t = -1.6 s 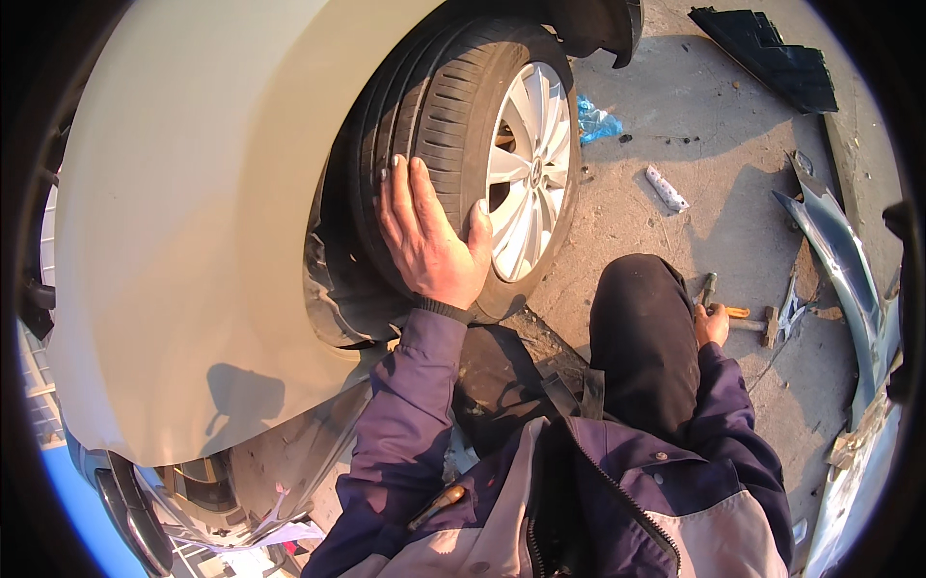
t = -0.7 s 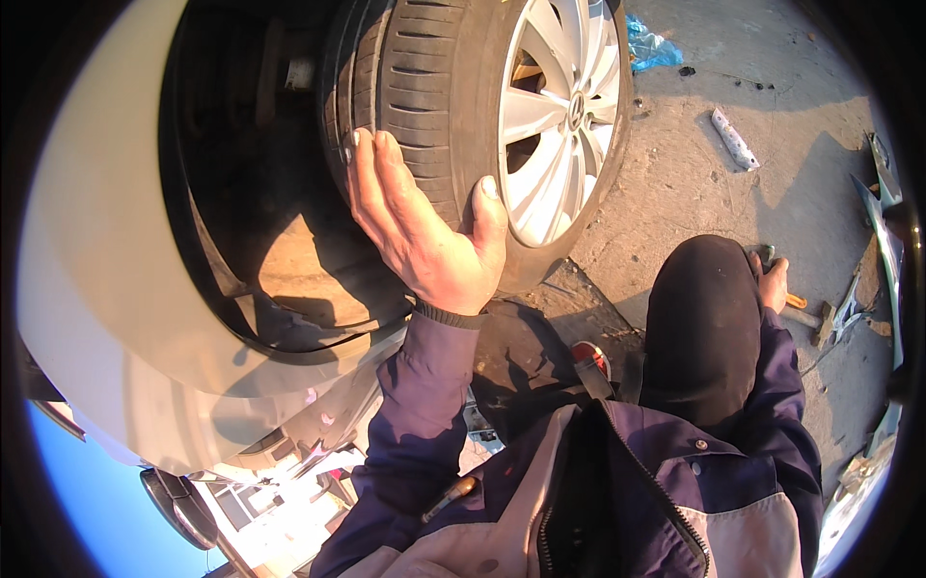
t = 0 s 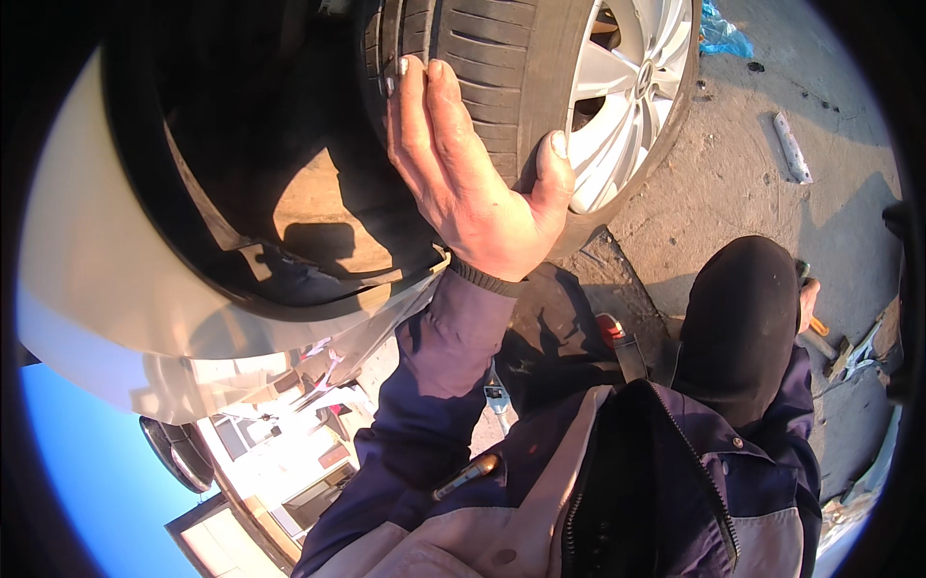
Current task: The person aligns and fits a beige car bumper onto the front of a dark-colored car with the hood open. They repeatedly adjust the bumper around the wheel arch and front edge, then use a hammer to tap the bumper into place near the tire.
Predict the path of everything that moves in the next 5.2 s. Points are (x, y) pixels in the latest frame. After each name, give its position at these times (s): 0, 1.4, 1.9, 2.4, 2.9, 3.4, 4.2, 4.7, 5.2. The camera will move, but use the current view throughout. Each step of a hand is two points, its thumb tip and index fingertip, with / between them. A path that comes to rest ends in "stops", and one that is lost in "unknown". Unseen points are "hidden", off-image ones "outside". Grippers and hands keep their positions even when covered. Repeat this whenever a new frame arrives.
beige car fender panel: (87, 238) (87, 238) (264, 297) (265, 292) (339, 144) (361, 53) (318, 36) (296, 73) (204, 398)
left hand: (557, 135)/(438, 62) (558, 290)/(540, 265) (527, 253)/(478, 234) (522, 241)/(441, 221) (602, 210)/(582, 185) (569, 201)/(587, 205) (535, 205)/(523, 171) (579, 206)/(526, 183) (524, 291)/(511, 263)
right hand: (788, 264)/(802, 285) (389, 255)/(375, 199) (428, 234)/(440, 216) (440, 252)/(441, 232) (464, 228)/(473, 210) (507, 193)/(504, 174) (520, 177)/(521, 160) (461, 167)/(451, 172) (357, 209)/(376, 230)

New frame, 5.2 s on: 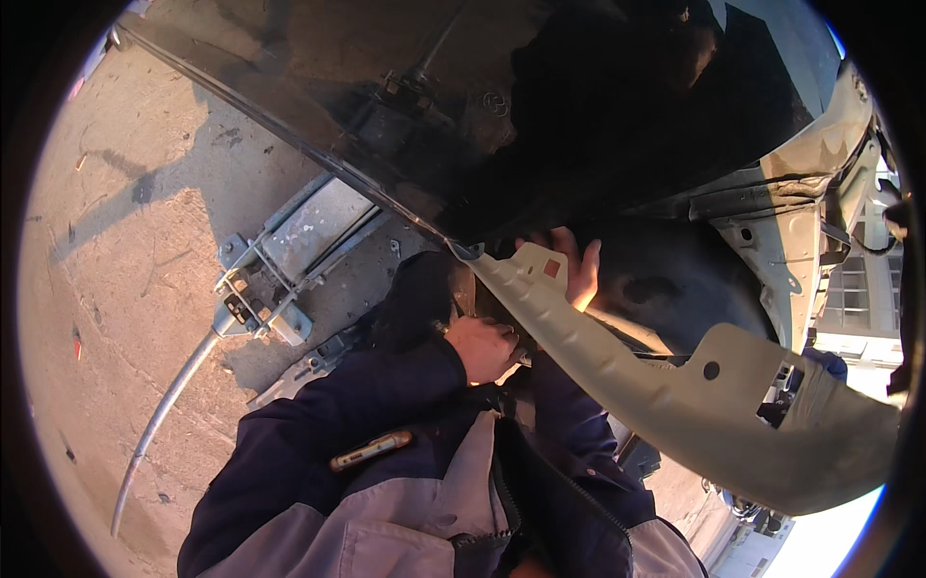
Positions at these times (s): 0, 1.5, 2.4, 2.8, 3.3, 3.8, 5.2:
beige car fender panel: (723, 412) (733, 380) (785, 313) (776, 292) (780, 303) (755, 309) (761, 302)
left hand: (516, 359)/(512, 331) (600, 369)/(610, 292) (635, 304)/(630, 232) (620, 274)/(637, 212) (575, 276)/(578, 244) (471, 266)/(468, 246) (484, 268)/(454, 243)
right hand: (599, 243)/(553, 224) (602, 249)/(564, 219) (686, 390)/(681, 349) (706, 375)/(681, 346) (715, 382)/(682, 356) (721, 386)/(698, 350) (724, 382)/(692, 351)

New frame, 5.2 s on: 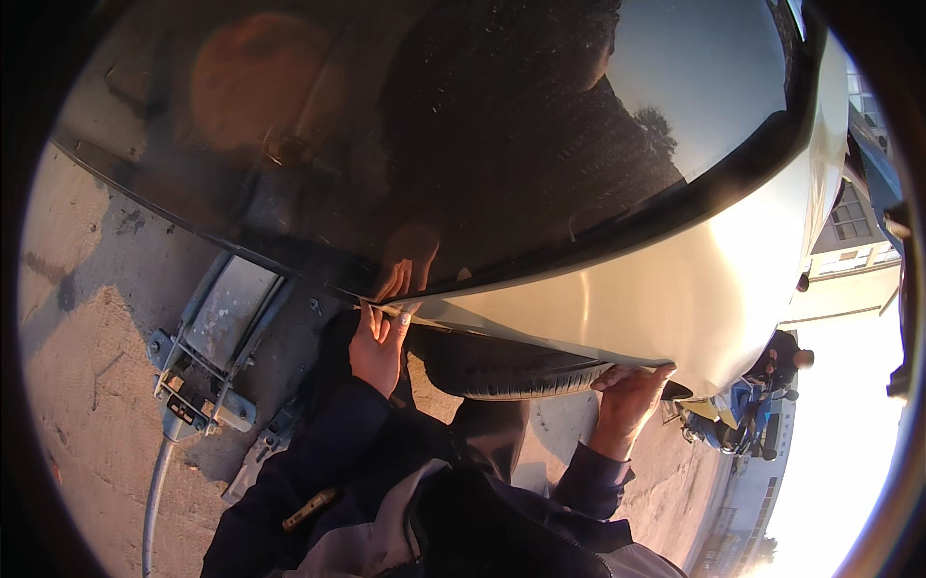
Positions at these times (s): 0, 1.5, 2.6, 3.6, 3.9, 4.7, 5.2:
beige car fender panel: (702, 289) (735, 297) (731, 289) (728, 270) (725, 272) (726, 268) (729, 238)
left hand: (404, 316)/(369, 293) (579, 352)/(589, 296) (569, 343)/(585, 294) (591, 336)/(613, 299) (597, 341)/(617, 305) (602, 338)/(620, 285) (578, 326)/(593, 273)
right hand: (677, 371)/(637, 347) (682, 379)/(637, 352) (675, 376)/(637, 350) (672, 380)/(633, 353) (673, 380)/(634, 355) (675, 371)/(625, 366) (842, 340)/(828, 302)

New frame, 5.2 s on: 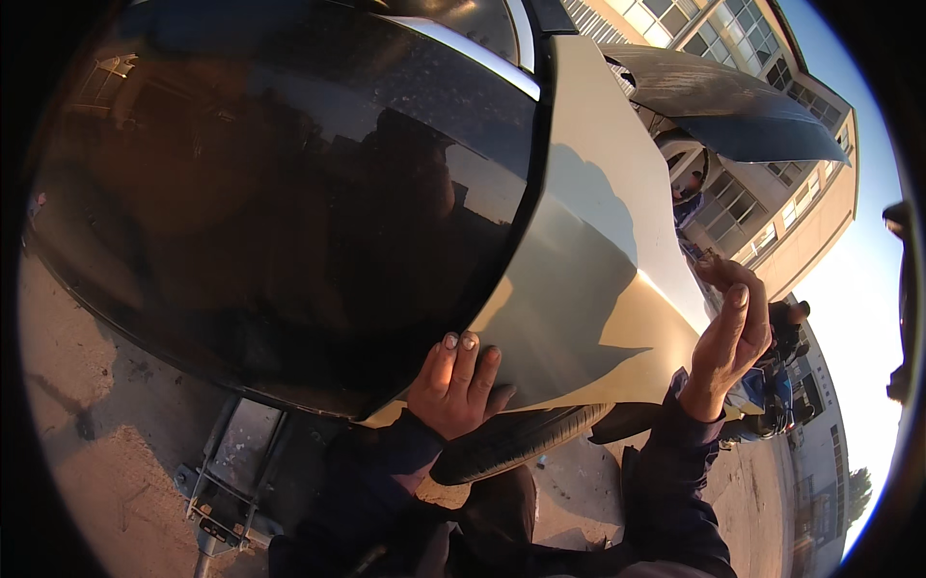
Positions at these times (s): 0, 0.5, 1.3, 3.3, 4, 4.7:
beige car fender panel: (600, 267) (587, 255) (562, 329) (571, 373) (588, 372) (595, 343)
left hand: (509, 387)/(494, 344) (503, 391)/(482, 345) (319, 426)/(327, 420) (361, 427)/(328, 410) (358, 426)/(329, 417) (348, 420)/(315, 410)
right hand: (732, 282)/(712, 261) (606, 138)/(634, 106) unknown

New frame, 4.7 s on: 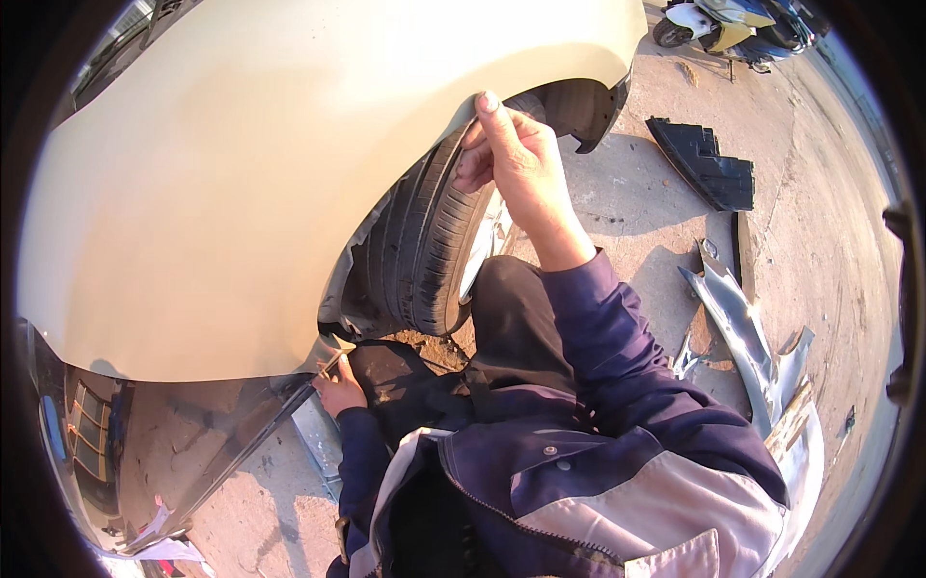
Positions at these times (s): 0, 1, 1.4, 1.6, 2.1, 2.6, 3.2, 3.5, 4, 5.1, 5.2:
beige car fender panel: (282, 173) (389, 71) stops
left hand: (342, 358)/(322, 375) (397, 215)/(373, 189) (385, 213)/(365, 188) (382, 214)/(361, 189) (382, 214)/(360, 189) (386, 213)/(364, 190) (389, 214)/(368, 190) (386, 214)/(367, 190) (388, 215)/(369, 191) (368, 208)/(354, 187) (368, 208)/(354, 187)
right hand: (488, 101)/(471, 148) (431, 208)/(435, 168) (455, 268)/(456, 225) (483, 336)/(491, 330) (482, 326)/(486, 325) (484, 326)/(486, 325) (481, 328)/(490, 323) (482, 330)/(491, 324) (478, 326)/(488, 321) (498, 286)/(503, 283) (545, 250)/(548, 246)

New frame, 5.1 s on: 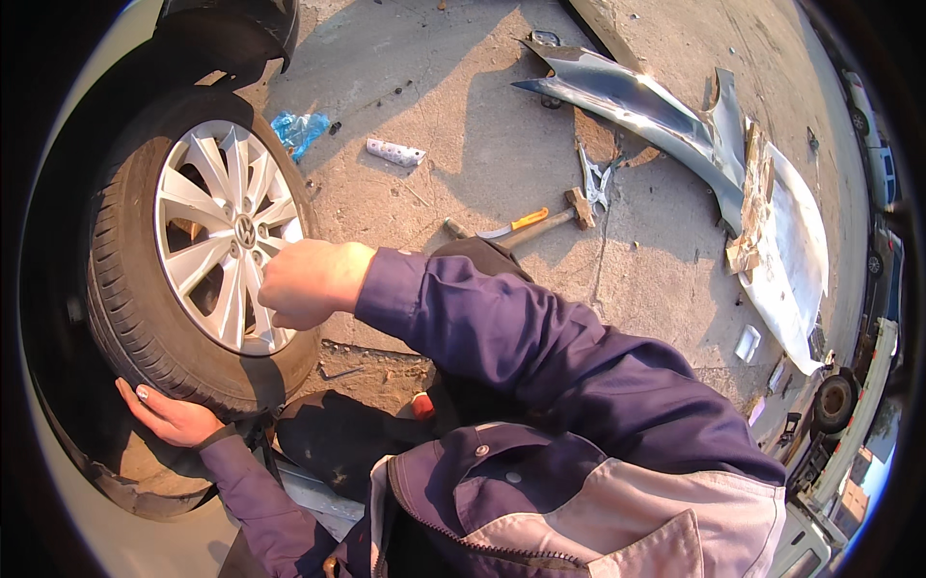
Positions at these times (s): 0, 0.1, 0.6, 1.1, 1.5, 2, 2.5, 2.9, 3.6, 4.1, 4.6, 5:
screwdriver with dark green handle: (459, 231) (459, 231) (459, 231) (459, 231) (459, 202) (308, 225) (316, 227) (319, 234) (324, 248) (320, 251) (316, 253) (313, 256)
left hand: (137, 389)/(121, 377) (137, 389)/(121, 376) (137, 389)/(120, 376) (137, 389)/(121, 377) (145, 384)/(125, 375) (129, 359)/(114, 363) (116, 330)/(104, 328) (117, 329)/(103, 329) (124, 322)/(104, 330) (127, 315)/(104, 324) stops
right hand: (288, 313)/(296, 297) (293, 234)/(300, 219) (543, 252)/(549, 241) (498, 234)/(507, 232) (456, 209)/(469, 196) (312, 217)/(322, 204) (319, 220)/(331, 208) (325, 226)/(336, 215) (330, 257)/(348, 245) (266, 243)/(270, 239) (269, 257)/(275, 251) (319, 265)/(327, 255)

